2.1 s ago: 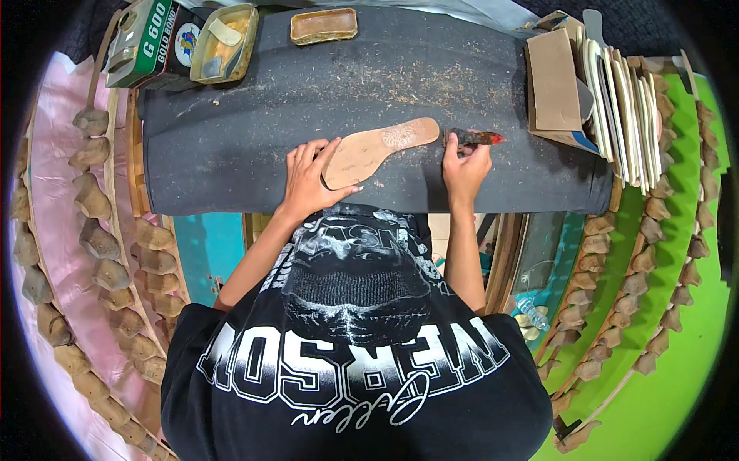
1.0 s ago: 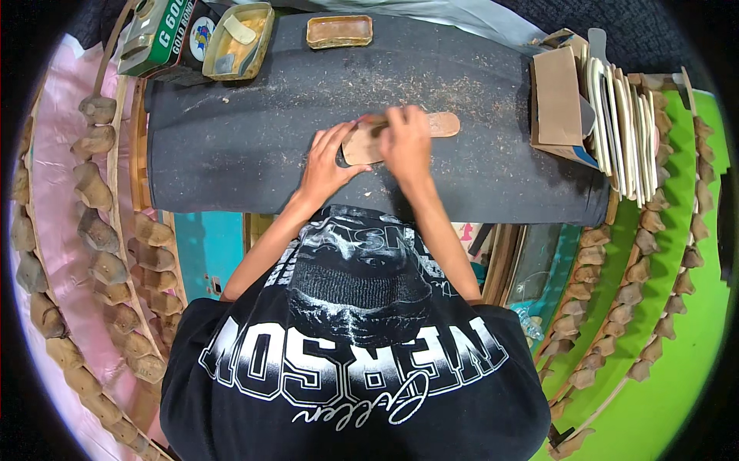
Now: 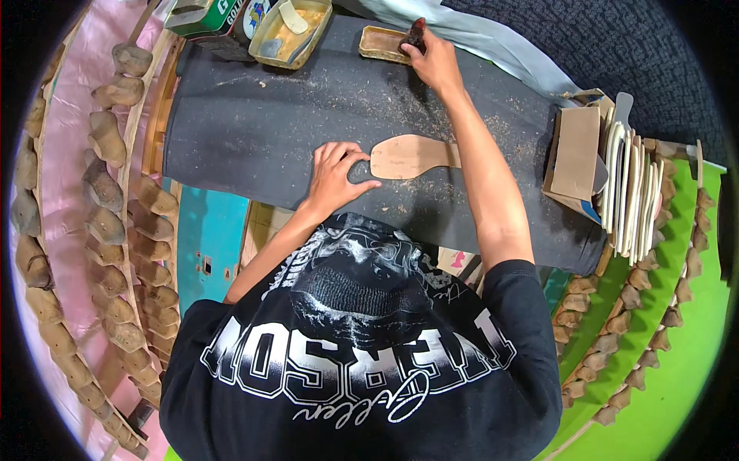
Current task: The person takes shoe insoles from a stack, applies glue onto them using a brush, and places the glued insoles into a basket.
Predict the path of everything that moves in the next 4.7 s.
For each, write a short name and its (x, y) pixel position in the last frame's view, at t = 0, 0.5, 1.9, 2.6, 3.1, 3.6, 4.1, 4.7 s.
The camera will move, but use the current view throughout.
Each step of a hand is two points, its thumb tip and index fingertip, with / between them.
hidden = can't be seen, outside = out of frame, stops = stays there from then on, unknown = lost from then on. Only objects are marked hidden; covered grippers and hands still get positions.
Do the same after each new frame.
tan and white shoe insole: (424, 154) (414, 158) (425, 154) (422, 155) (423, 154) (429, 146) stops
glue brush with red-tipped handle: (415, 36) (443, 133) (367, 182) (436, 55) (415, 33) (371, 174) (410, 145) (386, 142)
left hand: (376, 186)/(365, 159) (374, 182)/(365, 162) (365, 174)/(354, 164) (373, 179)/(357, 162) (380, 179)/(372, 146) (378, 164)/(374, 129) stops
right hand: (403, 43)/(413, 27) (427, 139)/(432, 133) (383, 174)/(373, 163) (414, 60)/(421, 54) (405, 39)/(414, 32) (386, 170)/(380, 159) (405, 148)/(412, 143) (381, 152)/(388, 143)

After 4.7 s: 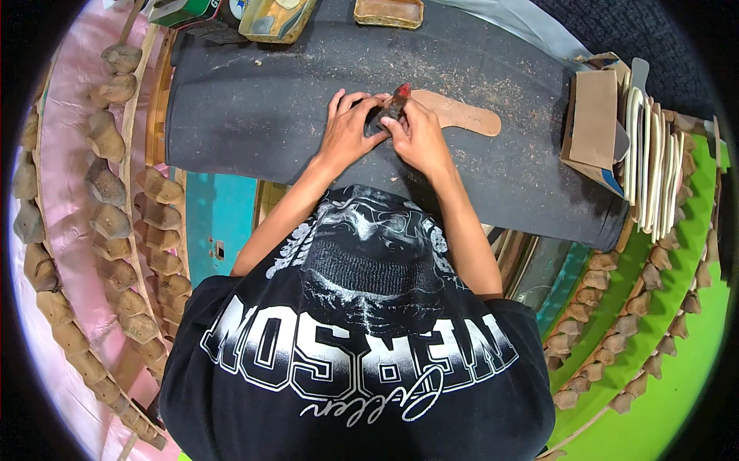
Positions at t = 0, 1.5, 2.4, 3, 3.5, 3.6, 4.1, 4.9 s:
tan and white shoe insole: (445, 111) (441, 111) (446, 112) (441, 109) (437, 113) (436, 113) (428, 114) (449, 113)
glue brush with red-tipped handle: (393, 107) (470, 129) (402, 114) (405, 124) (516, 127) (482, 129) (471, 120) (406, 92)
right hand: (387, 118)/(394, 109) (453, 127)/(459, 124) (388, 113)/(405, 122) (416, 129)/(415, 114) (506, 129)/(512, 127) (477, 130)/(481, 126) (450, 119)/(455, 120) (400, 95)/(412, 88)

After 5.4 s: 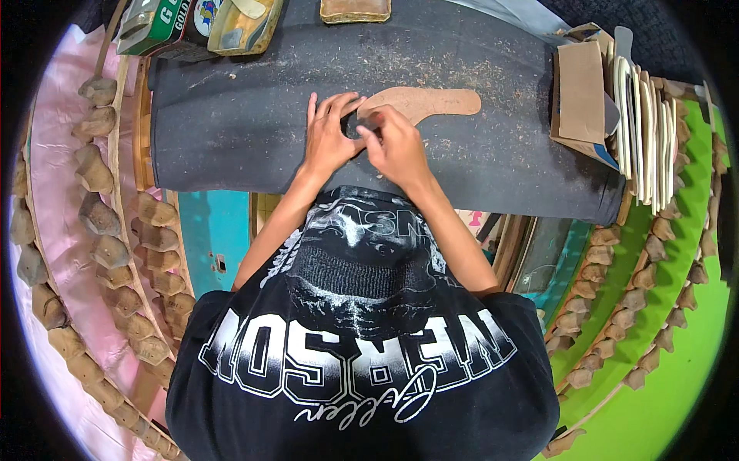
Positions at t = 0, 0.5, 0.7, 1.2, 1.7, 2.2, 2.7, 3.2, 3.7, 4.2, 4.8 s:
glue brush with red-tipped handle: (371, 124) (427, 116) (388, 126) (448, 110) (515, 111) (409, 105) (361, 113) (355, 105) (400, 111) (458, 101) (482, 108)
left hand: (375, 137)/(359, 94) (377, 141)/(359, 93) (377, 139)/(360, 94) (375, 141)/(359, 95) (376, 141)/(359, 94) (375, 138)/(358, 96) (376, 136)/(355, 89) (375, 136)/(351, 83) stops
right hand: (369, 123)/(377, 116) (437, 123)/(436, 109) (383, 133)/(392, 128) (452, 121)/(451, 104) (495, 103)/(502, 103) (394, 113)/(405, 106) (381, 117)/(377, 102) (371, 109)/(371, 98) (413, 119)/(407, 103) (458, 111)/(457, 100) (476, 113)/(479, 103)

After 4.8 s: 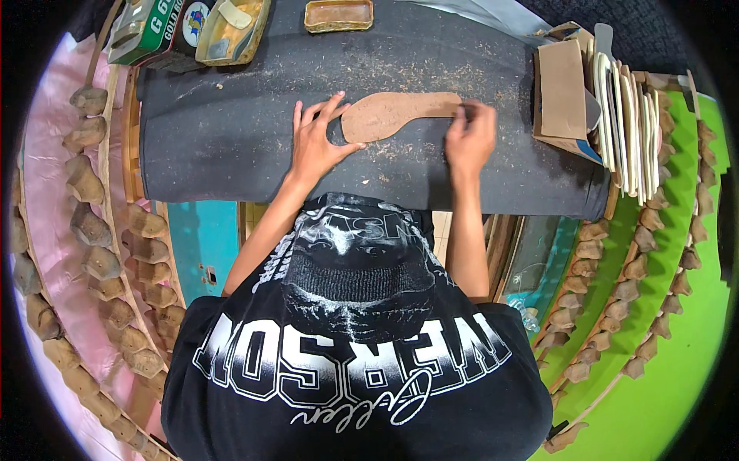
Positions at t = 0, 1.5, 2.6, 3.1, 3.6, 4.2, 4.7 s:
tan and white shoe insole: hidden (402, 107) (380, 115) (380, 115) (380, 115) (374, 111) (333, 113)
glue brush with red-tipped handle: (465, 111) (364, 135) (472, 68) (380, 3) stops
right hand: (459, 116)/(462, 106) (373, 141)/(369, 128) (458, 66)/(459, 62) (372, 3)/(378, 4) (419, 61)/(430, 46) (436, 128)/(443, 102) (420, 116)/(423, 104)

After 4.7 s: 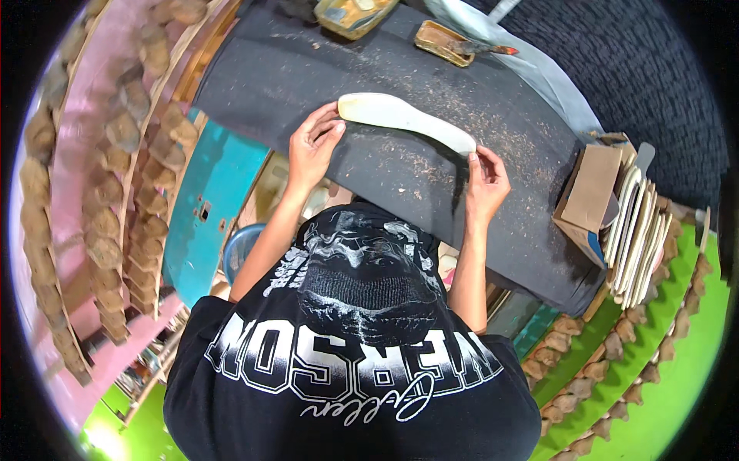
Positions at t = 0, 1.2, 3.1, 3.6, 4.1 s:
tan and white shoe insole: (408, 118) (286, 298) (270, 277) (265, 274) (265, 274)
left hand: (340, 127)/(335, 105) (268, 323)/(256, 316) (265, 277)/(255, 265) (282, 280)/(274, 269) (389, 234)/(390, 213)
right hand: (470, 157)/(477, 149) (336, 271)/(326, 267) (300, 295)/(299, 283) (316, 264)/(313, 252) (416, 237)/(414, 221)

